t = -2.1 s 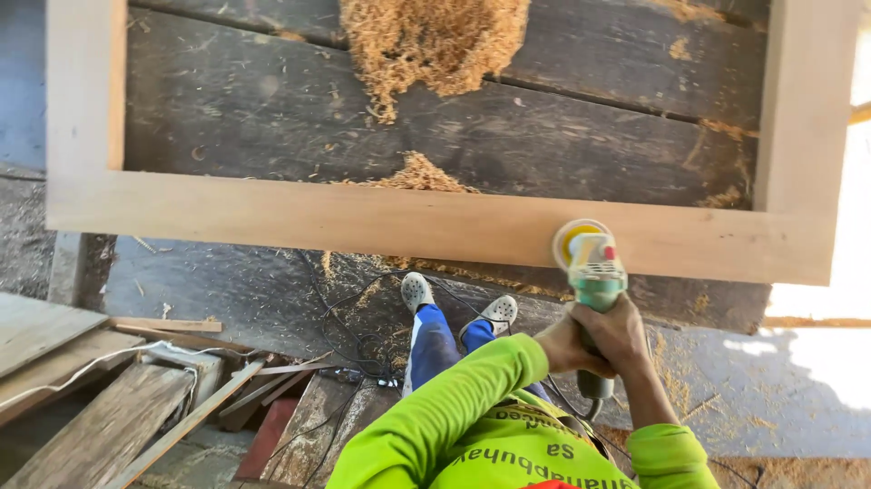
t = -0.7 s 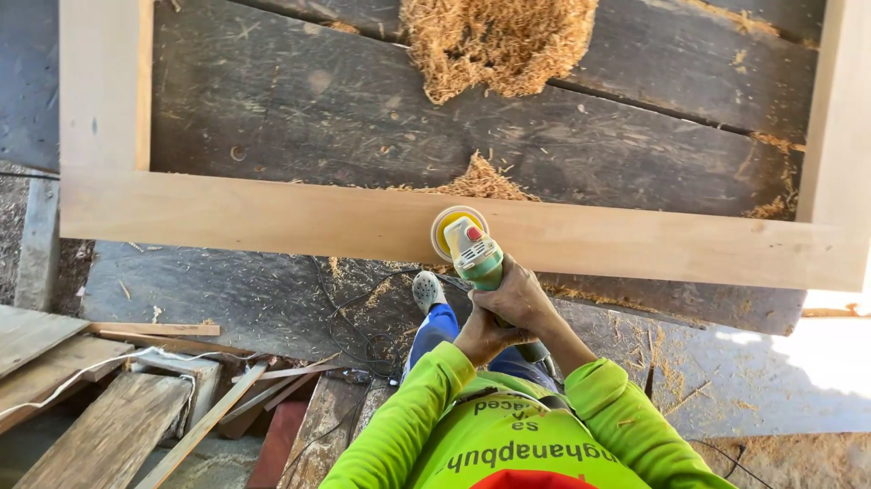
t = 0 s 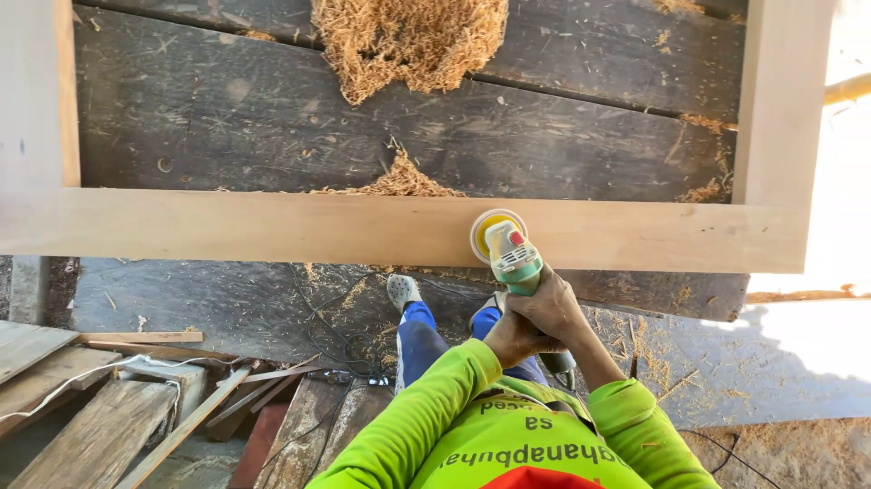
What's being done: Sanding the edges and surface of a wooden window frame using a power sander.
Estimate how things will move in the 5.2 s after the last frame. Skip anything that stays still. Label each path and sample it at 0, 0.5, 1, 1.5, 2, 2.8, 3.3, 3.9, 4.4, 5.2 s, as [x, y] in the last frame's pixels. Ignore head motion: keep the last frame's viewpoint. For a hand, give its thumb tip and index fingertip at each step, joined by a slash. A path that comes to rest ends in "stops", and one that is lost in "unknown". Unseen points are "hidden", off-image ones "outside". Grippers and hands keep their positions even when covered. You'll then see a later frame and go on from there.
green power sander with yellow disc: [519, 268] [597, 276] [548, 264] [381, 256] [399, 250] [510, 255] [577, 249] [657, 258] [727, 266] [671, 251]
left hand: [563, 354]/[566, 315] [623, 366]/[630, 331] [572, 360]/[572, 307] [439, 323]/[422, 272] [450, 320]/[439, 274] [550, 340]/[547, 295] [610, 334]/[616, 293] [671, 353]/[683, 322] [720, 353]/[723, 329] [686, 348]/[702, 320]
right hand: [509, 299]/[523, 270] [579, 302]/[595, 285] [531, 293]/[548, 278] [376, 286]/[391, 252] [392, 282]/[410, 251] [495, 285]/[515, 261] [565, 277]/[581, 256] [646, 280]/[658, 271] [708, 282]/[710, 279] [662, 274]/[671, 267]

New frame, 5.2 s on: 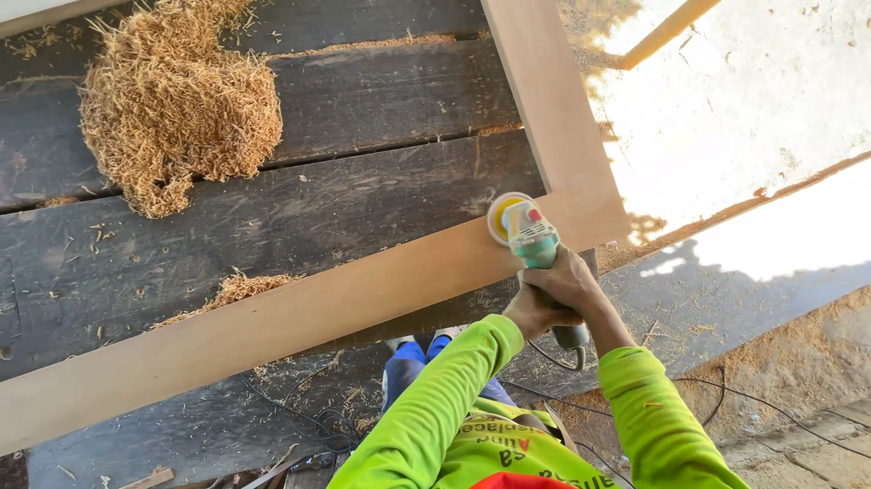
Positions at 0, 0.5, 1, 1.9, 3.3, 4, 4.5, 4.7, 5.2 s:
green power sander with yellow disc: [535, 246] [464, 264] [420, 300] [542, 280] [553, 289] [460, 317] [542, 290] [567, 288] [612, 278]
left hand: [582, 330]/[589, 297] [527, 332]/[523, 301] [489, 358]/[477, 327] [602, 348]/[590, 316] [616, 372]/[610, 340] [536, 371]/[513, 334] [613, 353]/[599, 316] [637, 352]/[623, 318] [678, 345]/[668, 309]
right hand: [526, 275]/[539, 261] [461, 292]/[471, 264] [422, 332]/[435, 298] [548, 310]/[556, 275] [552, 324]/[555, 297] [467, 352]/[467, 310] [551, 324]/[549, 282] [578, 322]/[575, 283] [619, 310]/[617, 269]

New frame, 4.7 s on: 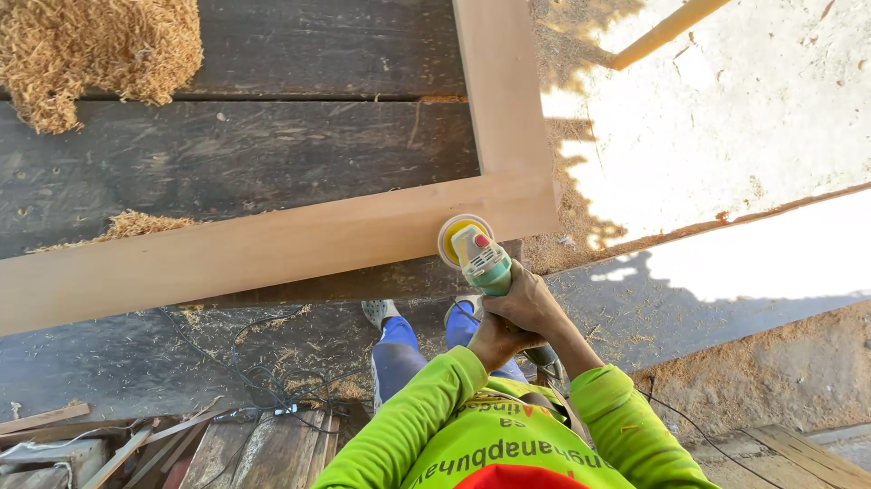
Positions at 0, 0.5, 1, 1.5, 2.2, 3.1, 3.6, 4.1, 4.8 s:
green power sander with yellow disc: [489, 269] [535, 266] [581, 260] [411, 263] [322, 261] [438, 246] [489, 248] [540, 247] [535, 239]
left hand: [548, 344]/[543, 309] [587, 342]/[587, 306] [609, 349]/[616, 316] [475, 335]/[460, 285] [388, 318]/[376, 280] [494, 316]/[481, 273] [544, 319]/[536, 284] [570, 293]/[580, 277] [574, 330]/[574, 285]
right hand: [485, 301]/[494, 265] [531, 297]/[540, 257] [567, 288]/[576, 271] [407, 298]/[417, 263] [321, 297]/[334, 261] [430, 278]/[446, 243] [483, 279]/[494, 247] [535, 277]/[545, 249] [525, 269]/[537, 249]

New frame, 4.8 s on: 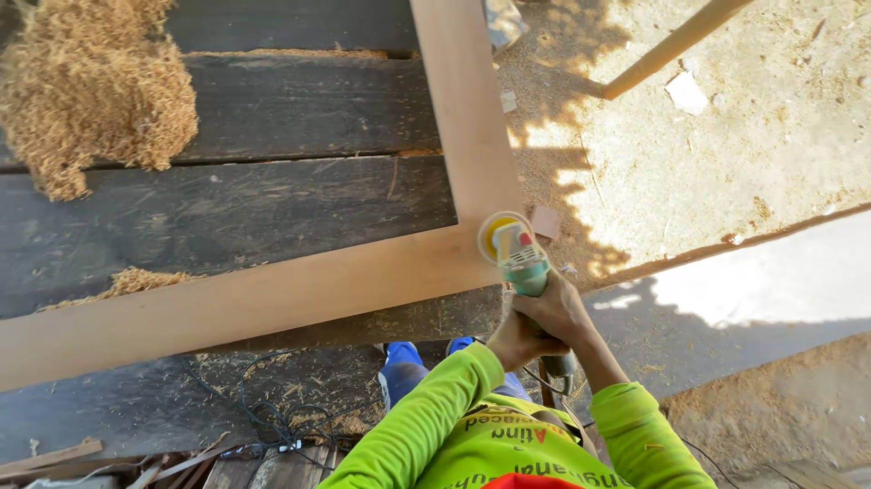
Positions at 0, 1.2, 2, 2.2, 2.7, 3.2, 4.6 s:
green power sander with yellow disc: [525, 269] [434, 268] [520, 259] [536, 256] [577, 268] [540, 285] [558, 293]
left hand: [566, 357]/[566, 312] [497, 333]/[489, 294] [548, 295]/[566, 284] [579, 335]/[582, 301] [601, 355]/[604, 311] [581, 373]/[584, 335] [595, 378]/[598, 335]
right hand: [516, 299]/[528, 278] [430, 300]/[441, 267] [514, 287]/[522, 263] [530, 285]/[538, 266] [563, 294]/[574, 282] [534, 316]/[546, 295] [550, 323]/[561, 301]

